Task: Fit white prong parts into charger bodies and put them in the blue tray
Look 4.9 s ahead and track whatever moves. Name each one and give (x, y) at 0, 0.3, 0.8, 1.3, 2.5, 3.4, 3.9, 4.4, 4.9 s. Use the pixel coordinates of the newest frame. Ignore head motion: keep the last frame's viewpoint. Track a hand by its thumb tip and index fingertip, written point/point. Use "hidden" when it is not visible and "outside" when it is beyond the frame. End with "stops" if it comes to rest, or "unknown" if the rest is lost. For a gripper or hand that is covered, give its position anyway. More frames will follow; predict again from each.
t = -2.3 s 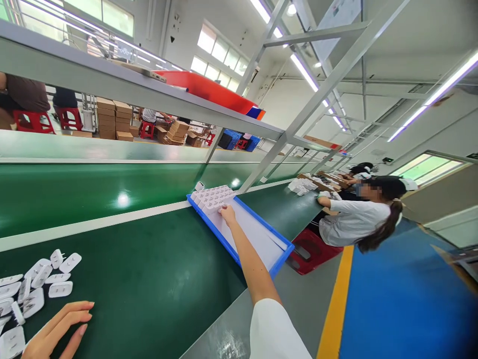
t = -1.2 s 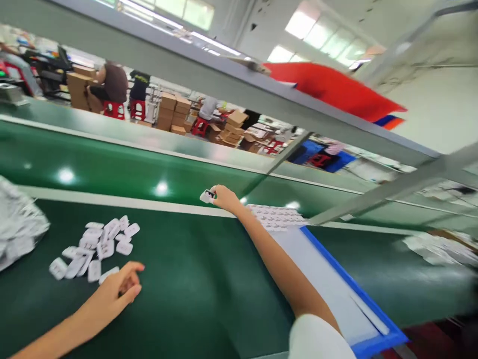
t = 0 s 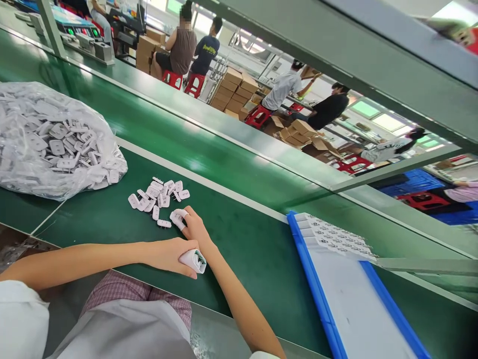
white charger body: (193, 261) (191, 244) (186, 236) (185, 229) (186, 225) (280, 239) (318, 267) (269, 260) (269, 267)
white prong plate: (179, 214) (204, 221) (195, 235) (191, 229) (171, 235) hidden hidden (246, 287) hidden
left hand: (193, 278)/(193, 259) (199, 254)/(195, 245) (197, 244)/(194, 226) (194, 234)/(191, 222) (198, 219)/(191, 210) (196, 233)/(197, 215) (197, 238)/(197, 231) (267, 280)/(294, 242) (252, 266)/(294, 240)
right hand: (178, 219)/(175, 214) (204, 214)/(203, 218) (201, 224)/(199, 229) (194, 221)/(197, 218) (179, 233)/(189, 213) (288, 243)/(296, 236) (331, 278)/(351, 273) (248, 294)/(345, 306) (278, 293)/(314, 283)

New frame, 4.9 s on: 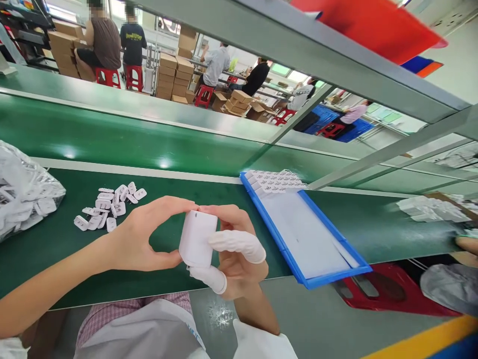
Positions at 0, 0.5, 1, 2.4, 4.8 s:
white charger body: (198, 239) (196, 239) (175, 219) (182, 214) hidden
left hand: (181, 246)/(198, 209) (180, 241)/(201, 211) (170, 197)/(178, 205) (173, 201)/(176, 212) (139, 219)/(136, 211)
right hand: (193, 264)/(207, 244) (184, 259)/(201, 222) (176, 234)/(187, 197) (176, 228)/(192, 194) (206, 163)/(205, 161)

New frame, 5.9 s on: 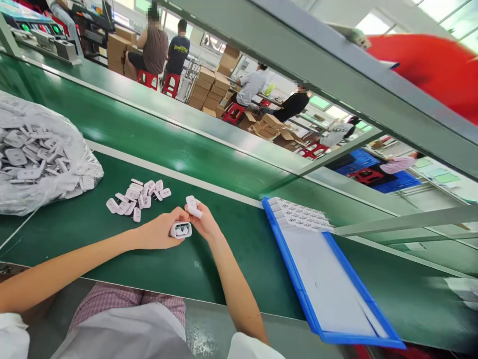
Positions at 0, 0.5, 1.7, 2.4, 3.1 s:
white prong plate: (191, 203) (189, 221) stops
left hand: (181, 240)/(184, 228) (184, 235)/(183, 224) (184, 234)/(180, 217) (184, 237)/(182, 216) (184, 235)/(180, 221)
right hand: (186, 206)/(188, 206) (187, 219)/(182, 223) (185, 215)/(187, 219) (190, 215)/(191, 221) (186, 216)/(189, 215)

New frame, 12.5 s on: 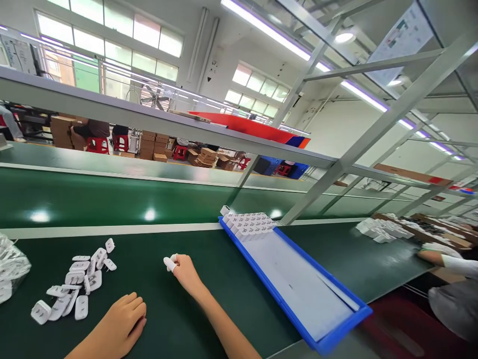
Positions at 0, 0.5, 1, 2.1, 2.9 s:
white charger body: (226, 211) (230, 209) hidden (118, 288) (108, 300)
white prong plate: (173, 259) hidden hidden (146, 264) (139, 284)
left hand: (143, 314)/(141, 326) (144, 303)/(140, 315) (153, 311)/(143, 315) (126, 275)/(144, 272) (142, 299)/(142, 285)
right hand: (166, 253)/(171, 268) (212, 207)/(215, 206) unknown

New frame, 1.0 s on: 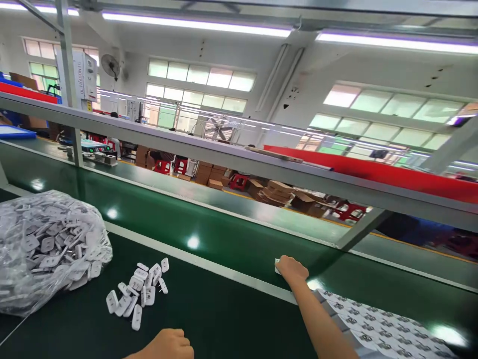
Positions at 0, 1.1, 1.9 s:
white charger body: hidden (191, 321) (186, 331)
white prong plate: hidden (200, 301) (192, 322)
left hand: outside (182, 303)/(196, 309) (192, 344)/(193, 325)

